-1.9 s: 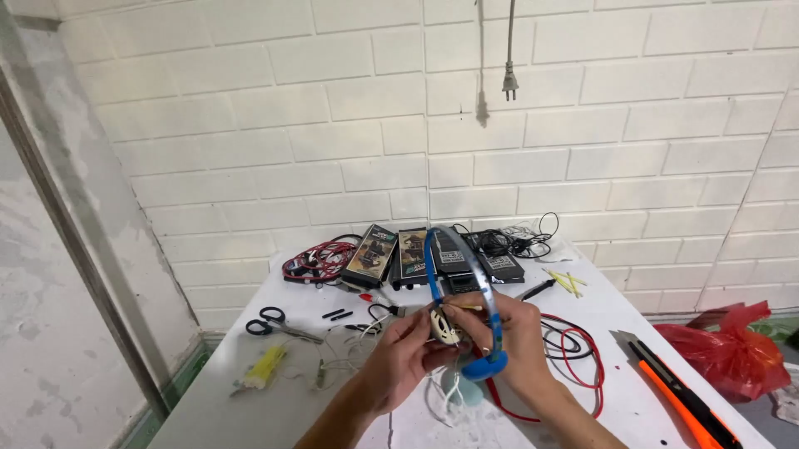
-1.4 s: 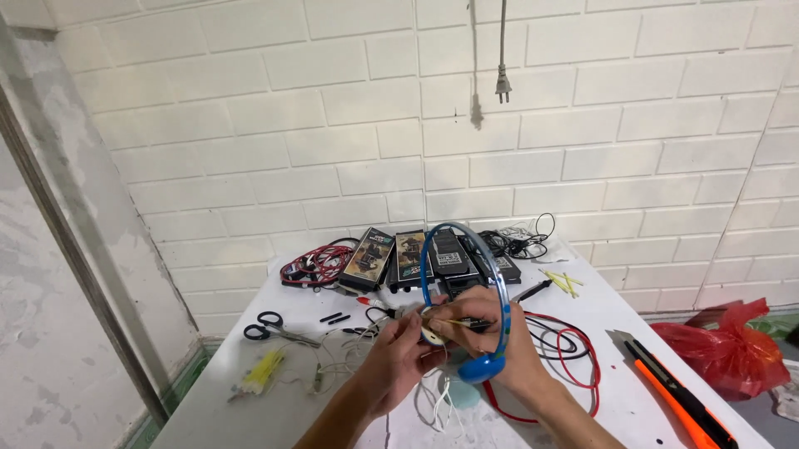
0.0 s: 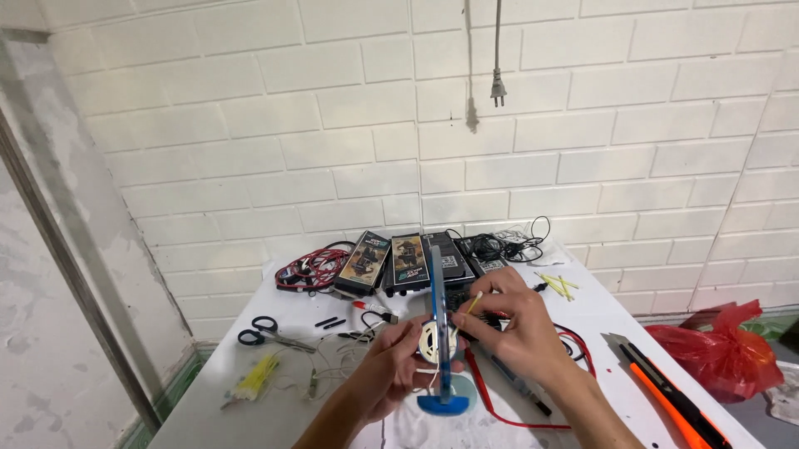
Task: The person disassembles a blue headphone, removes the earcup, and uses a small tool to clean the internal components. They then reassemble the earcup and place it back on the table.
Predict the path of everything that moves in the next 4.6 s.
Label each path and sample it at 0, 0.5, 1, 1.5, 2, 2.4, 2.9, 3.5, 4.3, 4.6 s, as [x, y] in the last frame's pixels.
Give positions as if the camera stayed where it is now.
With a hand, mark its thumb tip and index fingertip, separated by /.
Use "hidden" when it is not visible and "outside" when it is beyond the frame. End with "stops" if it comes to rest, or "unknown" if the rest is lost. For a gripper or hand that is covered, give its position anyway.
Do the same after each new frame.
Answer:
yellow cotton swab: [471, 308] [456, 304] [466, 321] [459, 316] [473, 315] [468, 332] [458, 333] stops
left hand: [422, 321]/[446, 319] [431, 335]/[457, 332] [423, 323]/[444, 316] [429, 331]/[448, 323] [424, 325]/[444, 323] [415, 321]/[434, 308] [424, 328]/[441, 323] [419, 324]/[437, 317] [427, 326]/[448, 327] [429, 329]/[444, 326]
right hand: [454, 316]/[458, 323] [450, 311]/[445, 315] [447, 324]/[441, 323] [439, 328]/[434, 316] [452, 321]/[450, 324] [449, 347]/[449, 350] [437, 355]/[436, 356] [442, 324]/[440, 327] [444, 338]/[453, 345] [440, 333]/[434, 334]

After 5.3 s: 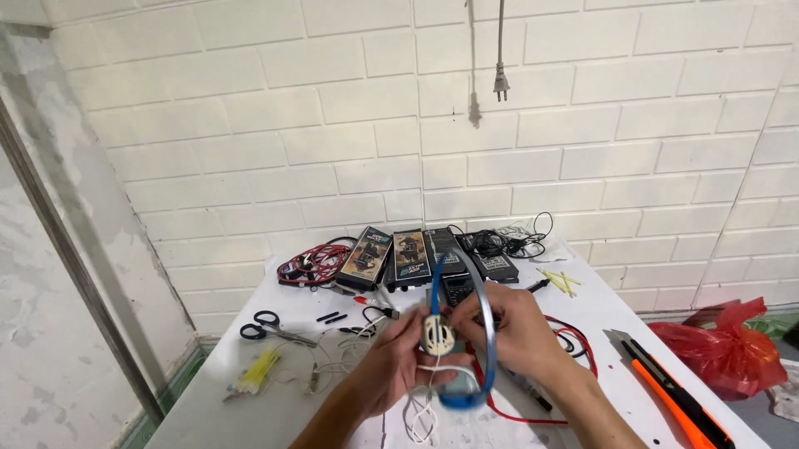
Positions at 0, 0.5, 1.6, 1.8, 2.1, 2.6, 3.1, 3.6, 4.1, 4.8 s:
right hand: [463, 322]/[452, 324] [439, 345]/[436, 353] [453, 317]/[443, 321] [448, 330]/[436, 329] [439, 333]/[434, 331] [462, 346]/[449, 345] [457, 320]/[446, 323] [464, 326]/[452, 335] [445, 327]/[444, 330] [441, 331]/[437, 339]

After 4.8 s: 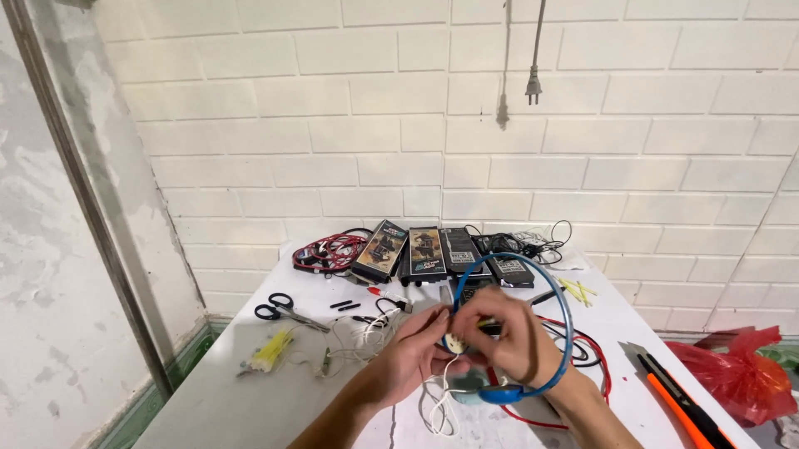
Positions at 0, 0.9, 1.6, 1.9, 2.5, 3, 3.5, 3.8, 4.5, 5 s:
blue headphones with white cord: [453, 342] [451, 332] [450, 327] [448, 326] [447, 325] [446, 325] [449, 328] [452, 331] stops
yellow cotton swab: [483, 322] [483, 315] [488, 320] [484, 320] [497, 308] [487, 320] [483, 311] [487, 312] [488, 313] [465, 303]
left hand: [449, 321]/[475, 318] [440, 313]/[461, 314] [436, 311]/[461, 304] [436, 309]/[463, 306] [435, 306]/[462, 306] [432, 308]/[458, 305] [435, 308]/[462, 308] [439, 310]/[464, 316] [442, 313]/[467, 316] [441, 311]/[471, 314]
right hand: [460, 326]/[456, 333] [462, 327]/[461, 330] [473, 332]/[471, 330] [481, 334]/[478, 338] [485, 315]/[478, 319] [478, 329]/[472, 334] [476, 309]/[477, 310] [476, 316]/[471, 320] [477, 320]/[466, 321] [464, 315]/[465, 318]

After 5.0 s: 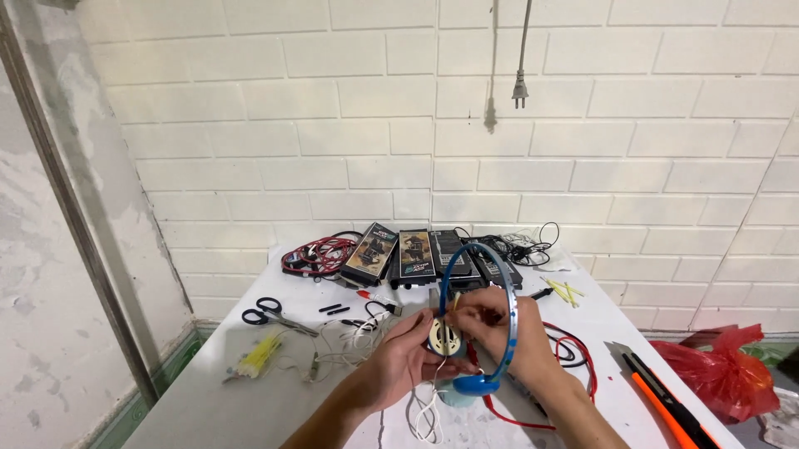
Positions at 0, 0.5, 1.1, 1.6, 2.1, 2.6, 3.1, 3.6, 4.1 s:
yellow cotton swab: [454, 304] [456, 308] [461, 311] [465, 313] stops

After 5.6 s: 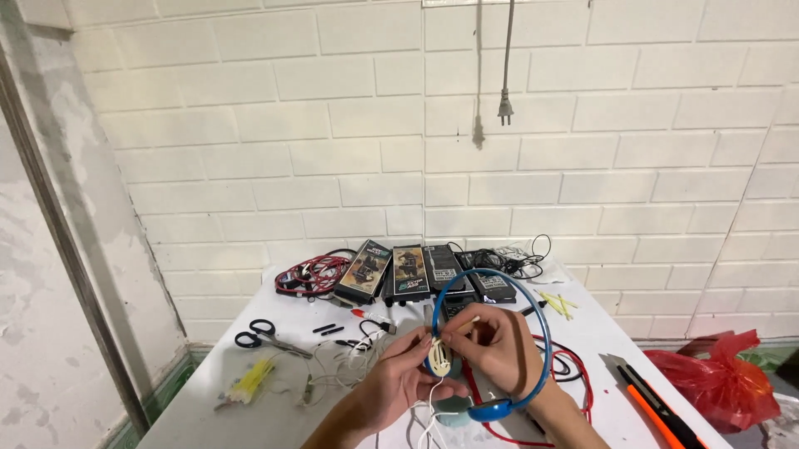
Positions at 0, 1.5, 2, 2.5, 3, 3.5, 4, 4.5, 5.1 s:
yellow cotton swab: [463, 326] [459, 340] [464, 333] [460, 340] [464, 337] [464, 333] [463, 338] [474, 323] [467, 342]
right hand: [441, 333]/[445, 338] [441, 357]/[441, 359] [447, 343]/[445, 346] [437, 346]/[445, 349] [436, 345]/[443, 352] [439, 344]/[449, 350] [439, 349]/[450, 356] [455, 329]/[462, 339] [442, 350]/[459, 361]

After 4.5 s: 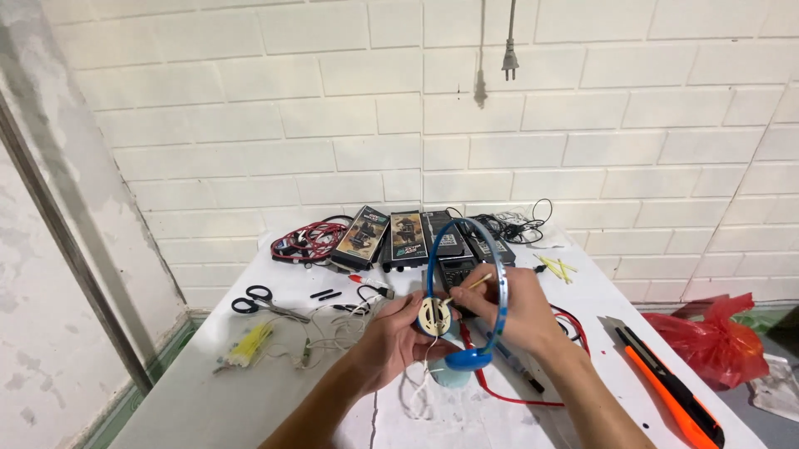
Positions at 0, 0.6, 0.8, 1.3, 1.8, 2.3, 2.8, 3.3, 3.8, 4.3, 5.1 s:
yellow cotton swab: [472, 286] [464, 305] [464, 297] [461, 307] [472, 294] [465, 299] [468, 297] [474, 294] [461, 302] [461, 308] [466, 294]
right hand: [452, 292]/[459, 302] [439, 313]/[456, 323] [440, 303]/[449, 311] [438, 311]/[451, 321] [454, 302]/[466, 310] [442, 306]/[458, 319] [439, 304]/[467, 321] [447, 300]/[467, 316] [435, 306]/[447, 319] [432, 320]/[447, 330] [438, 299]/[454, 309]

